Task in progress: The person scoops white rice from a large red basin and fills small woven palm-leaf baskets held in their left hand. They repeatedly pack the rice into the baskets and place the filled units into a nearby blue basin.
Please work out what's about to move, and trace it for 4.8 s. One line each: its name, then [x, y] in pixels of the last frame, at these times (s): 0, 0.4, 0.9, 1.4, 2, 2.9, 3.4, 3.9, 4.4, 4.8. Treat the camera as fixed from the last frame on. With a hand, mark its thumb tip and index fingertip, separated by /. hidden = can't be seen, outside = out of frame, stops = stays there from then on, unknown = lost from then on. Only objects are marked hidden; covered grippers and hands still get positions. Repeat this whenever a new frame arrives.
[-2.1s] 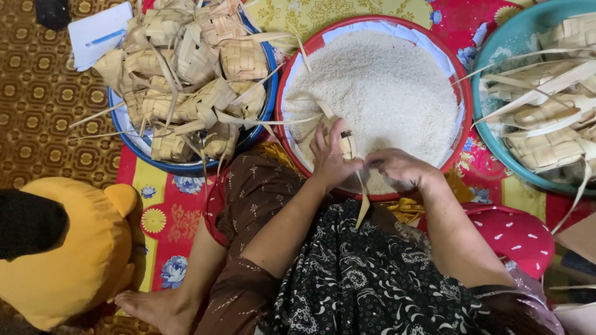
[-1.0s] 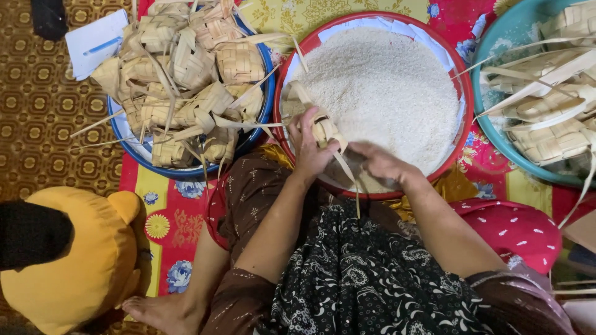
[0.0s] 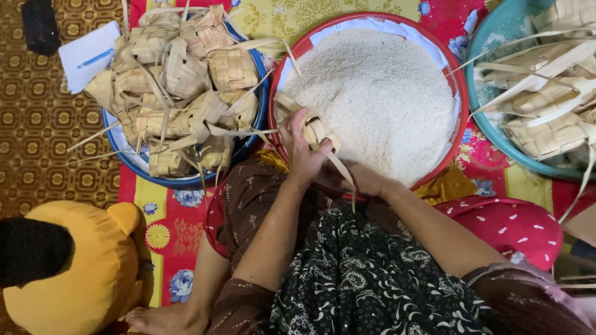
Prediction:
small woven palm-leaf basket: [319, 133] [343, 149] [352, 155] [352, 155] [350, 153] [350, 157] [357, 158] stops
left hand: [328, 145]/[308, 109] [352, 162]/[336, 123] [364, 178]/[350, 130] [362, 174]/[349, 127] [366, 173]/[348, 122] [364, 151]/[355, 122] [370, 177]/[360, 129] [367, 177]/[358, 128] [367, 174]/[358, 129] [367, 171]/[357, 129]
right hand: [333, 186]/[330, 176] [367, 125]/[357, 102] [394, 118]/[405, 108] [379, 130]/[371, 124] [357, 148]/[356, 133] [354, 142]/[353, 134] [366, 134]/[360, 127] [405, 108]/[396, 108] [398, 95]/[384, 96] [397, 95]/[383, 103]

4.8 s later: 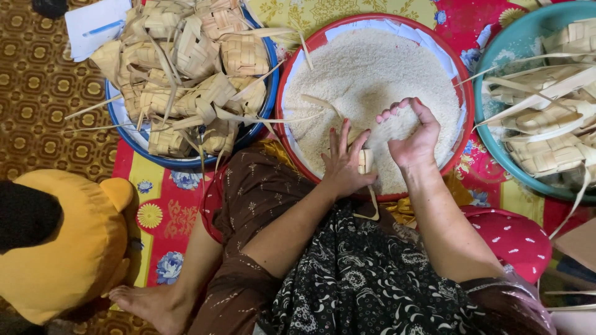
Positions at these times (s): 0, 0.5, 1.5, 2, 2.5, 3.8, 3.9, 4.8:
right hand: [416, 101]/[402, 107] [446, 107]/[438, 106] [420, 96]/[404, 97] [391, 107]/[378, 97] [392, 174]/[372, 172] [411, 166]/[416, 156] [416, 194]/[429, 175] [405, 211]/[417, 208]

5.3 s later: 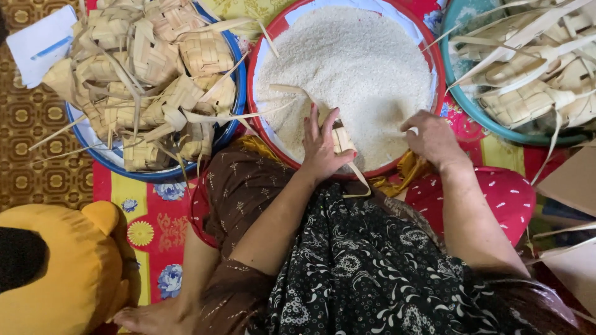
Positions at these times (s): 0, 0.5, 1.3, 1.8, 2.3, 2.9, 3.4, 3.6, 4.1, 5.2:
right hand: [409, 132]/[403, 131] [370, 150]/[350, 142] [368, 167]/[354, 167] [405, 92]/[400, 88] [390, 81]/[377, 84] [382, 64]/[368, 78] [377, 66]/[363, 81] [387, 64]/[366, 74] [392, 87]/[377, 92] [383, 66]/[368, 76]

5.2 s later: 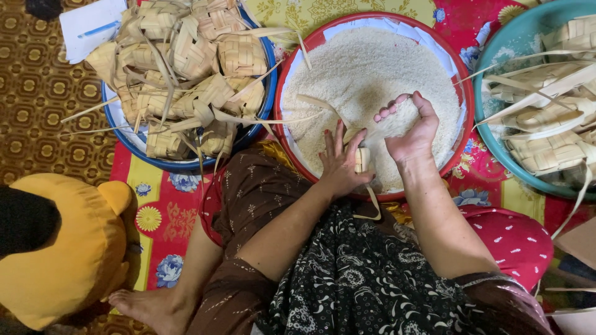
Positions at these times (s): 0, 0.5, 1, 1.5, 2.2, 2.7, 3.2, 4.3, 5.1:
right hand: [416, 94]/[399, 102] [447, 105]/[445, 103] [416, 105]/[400, 102] [417, 95]/[400, 99] [435, 94]/[426, 89] [413, 114]/[398, 112] [413, 97]/[396, 96] [408, 116]/[401, 113] [410, 100]/[397, 100]

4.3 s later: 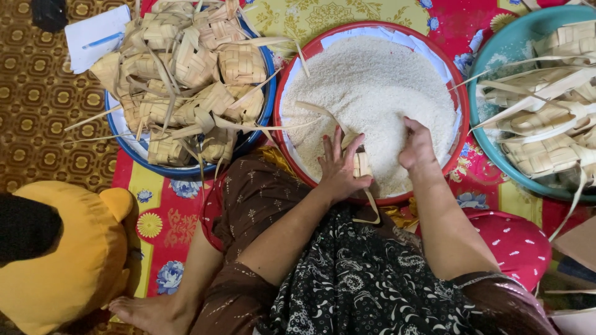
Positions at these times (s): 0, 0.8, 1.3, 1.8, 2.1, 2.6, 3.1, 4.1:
right hand: [405, 122]/[399, 119] [406, 105]/[393, 106] [418, 102]/[405, 106] [411, 118]/[405, 114] [414, 119]/[401, 116] [410, 104]/[396, 102] [413, 100]/[400, 100] [412, 107]/[399, 104]

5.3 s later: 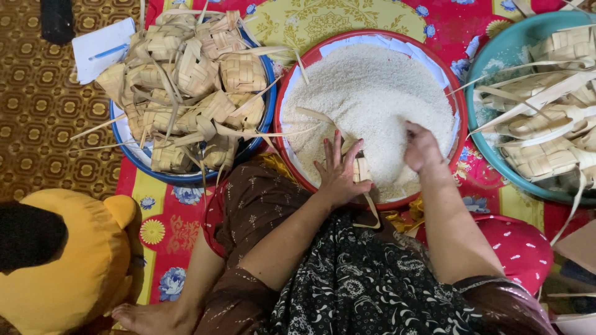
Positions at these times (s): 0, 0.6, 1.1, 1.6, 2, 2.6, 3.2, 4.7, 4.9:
right hand: [414, 124]/[408, 125] [408, 111]/[392, 109] [407, 106]/[390, 108] [431, 107]/[424, 105] [407, 123]/[399, 122] [402, 112]/[388, 107] [409, 109]/[402, 106] [407, 108]/[390, 107] [420, 111]/[411, 107]

